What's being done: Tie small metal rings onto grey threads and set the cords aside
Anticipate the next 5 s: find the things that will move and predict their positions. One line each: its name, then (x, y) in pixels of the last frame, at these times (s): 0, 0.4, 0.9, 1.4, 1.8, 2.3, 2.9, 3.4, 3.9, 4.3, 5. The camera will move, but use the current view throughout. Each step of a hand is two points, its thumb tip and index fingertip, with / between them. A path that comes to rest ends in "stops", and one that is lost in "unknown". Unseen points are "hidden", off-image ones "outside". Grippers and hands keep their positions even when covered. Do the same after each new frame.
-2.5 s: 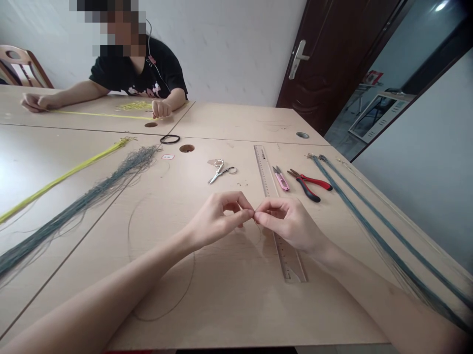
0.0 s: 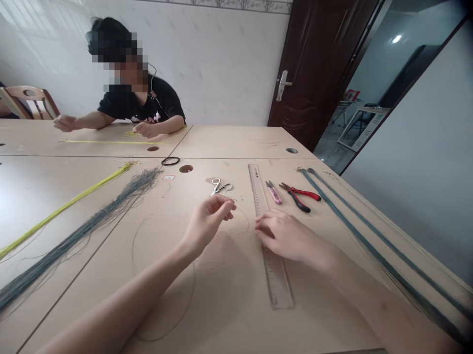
clear plastic ruler: (266, 228) (265, 249) stops
red and black pliers: (298, 195) (298, 195) (298, 195) (296, 192) (278, 184) (260, 202) (258, 210) (258, 212) (261, 210) (255, 217) (264, 207)
single grey thread with small metal ring: (163, 337) (160, 340) (164, 335) (164, 334) (163, 335) (163, 336) (164, 335) (163, 335) (129, 255) (125, 256) (125, 252)
left hand: (234, 202)/(234, 209) (241, 211)/(241, 217) (249, 225)/(249, 235) (246, 219)/(247, 227) (240, 208)/(240, 217) (235, 202)/(234, 212) (238, 204)/(237, 214) (240, 209)/(239, 218) (230, 208)/(229, 223) (222, 211)/(218, 233) (230, 204)/(233, 204)
right hand: (260, 229)/(260, 238) (252, 219)/(247, 220) (253, 226)/(253, 230) (293, 198)/(304, 196) (277, 194)/(284, 186) (256, 215)/(260, 216) (264, 219)/(259, 210) (264, 218)/(260, 212) (262, 220)/(268, 221) (257, 225)/(263, 229) (263, 218)/(270, 221)

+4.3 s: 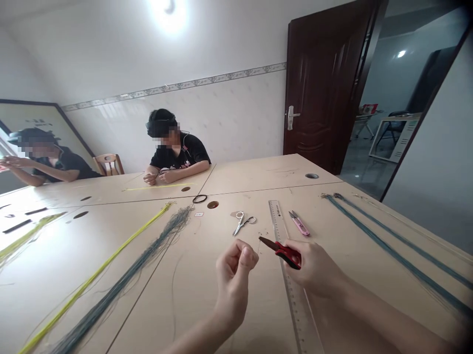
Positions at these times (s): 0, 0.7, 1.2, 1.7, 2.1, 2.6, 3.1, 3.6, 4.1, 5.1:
red and black pliers: (282, 252) (289, 240) (285, 250) (316, 215) (317, 219) (325, 224) stops
single grey thread with small metal ring: (174, 290) (173, 286) (238, 353) (238, 353) outside outside outside outside outside outside
left hand: (249, 246)/(248, 269) (256, 239)/(259, 239) (263, 241)/(265, 252) (265, 243)/(267, 253) (268, 246)/(269, 255) (270, 256)/(272, 263) (273, 260)/(275, 267) (276, 263)/(278, 269) (276, 264)/(275, 272) (275, 265)/(280, 277)
right hand: (286, 260)/(294, 265) (292, 253)/(300, 256) (289, 261)/(298, 263) (316, 224)/(323, 215) (313, 220)/(320, 217) (277, 249)/(272, 250) (283, 258)/(282, 263) stops

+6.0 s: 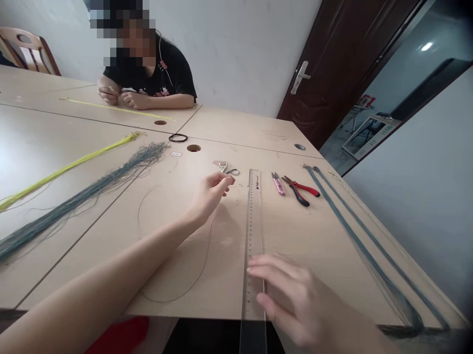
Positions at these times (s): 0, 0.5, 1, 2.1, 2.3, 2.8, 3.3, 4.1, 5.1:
clear plastic ruler: (255, 254) hidden hidden (336, 207) (340, 207) (324, 145) (328, 139) (318, 131) (326, 127)
single grey thread with small metal ring: (174, 299) (175, 297) (172, 300) (204, 271) (206, 269) (201, 277) (198, 281) (192, 286) (189, 288)
left hand: (233, 180)/(234, 185) (234, 182)/(236, 189) (239, 186)/(241, 194) (255, 201)/(256, 211) (256, 202)/(260, 211) (259, 211)/(261, 221) (259, 220)/(259, 231) (260, 219)/(259, 231) (259, 216)/(260, 225)

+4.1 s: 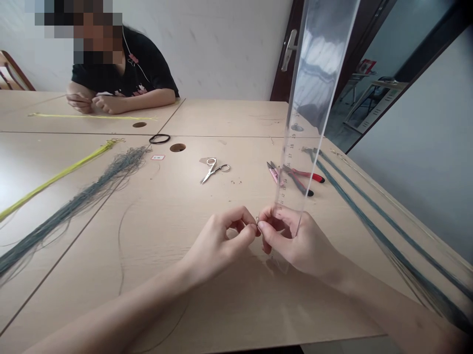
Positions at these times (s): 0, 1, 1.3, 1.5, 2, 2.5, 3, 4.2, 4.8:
clear plastic ruler: (312, 103) (321, 96) (384, 183) (383, 203) (367, 205) (364, 203) (363, 206) (352, 207) (307, 157)
single grey thread with small metal ring: (169, 335) (165, 340) (164, 343) (164, 344) (166, 340) (160, 346) (160, 345) (155, 343) (159, 348)
left hand: (253, 227)/(254, 241) (252, 223)/(254, 233) (246, 210)/(249, 221) (244, 208)/(248, 220) (244, 210)/(249, 220) (245, 213)/(255, 221) (246, 216)/(257, 223) (247, 219)/(253, 229) (241, 206)/(246, 218)
right hand: (259, 224)/(259, 235) (264, 220)/(264, 230) (309, 198)/(299, 208) (305, 203)/(292, 201) (288, 213)/(286, 200) (287, 211)/(281, 205) (291, 213)/(285, 207) (290, 214)/(281, 208) (279, 204)/(280, 225)

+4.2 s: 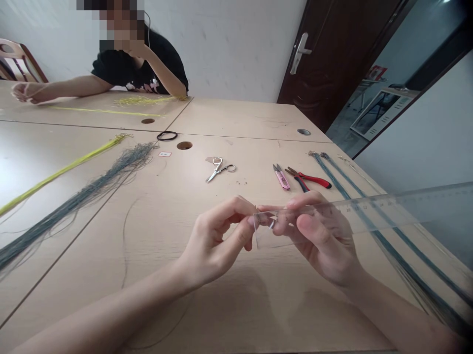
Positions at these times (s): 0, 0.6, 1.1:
clear plastic ruler: (368, 214) (318, 161) (275, 208)
left hand: (256, 219)/(261, 230) (249, 207)/(253, 219) (252, 208)/(255, 220)
right hand: (300, 218)/(292, 210) (287, 207)/(287, 228) (273, 224)/(296, 244)

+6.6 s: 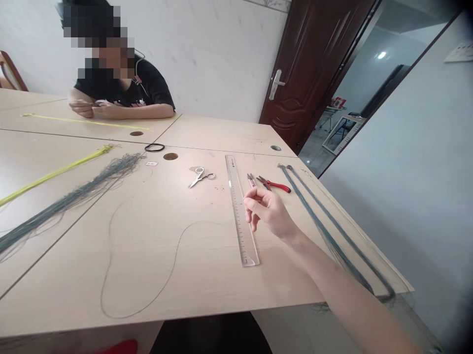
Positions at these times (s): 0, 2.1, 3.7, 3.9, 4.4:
single grey thread with small metal ring: (140, 311) (107, 316) (147, 305) (145, 306) (150, 295)

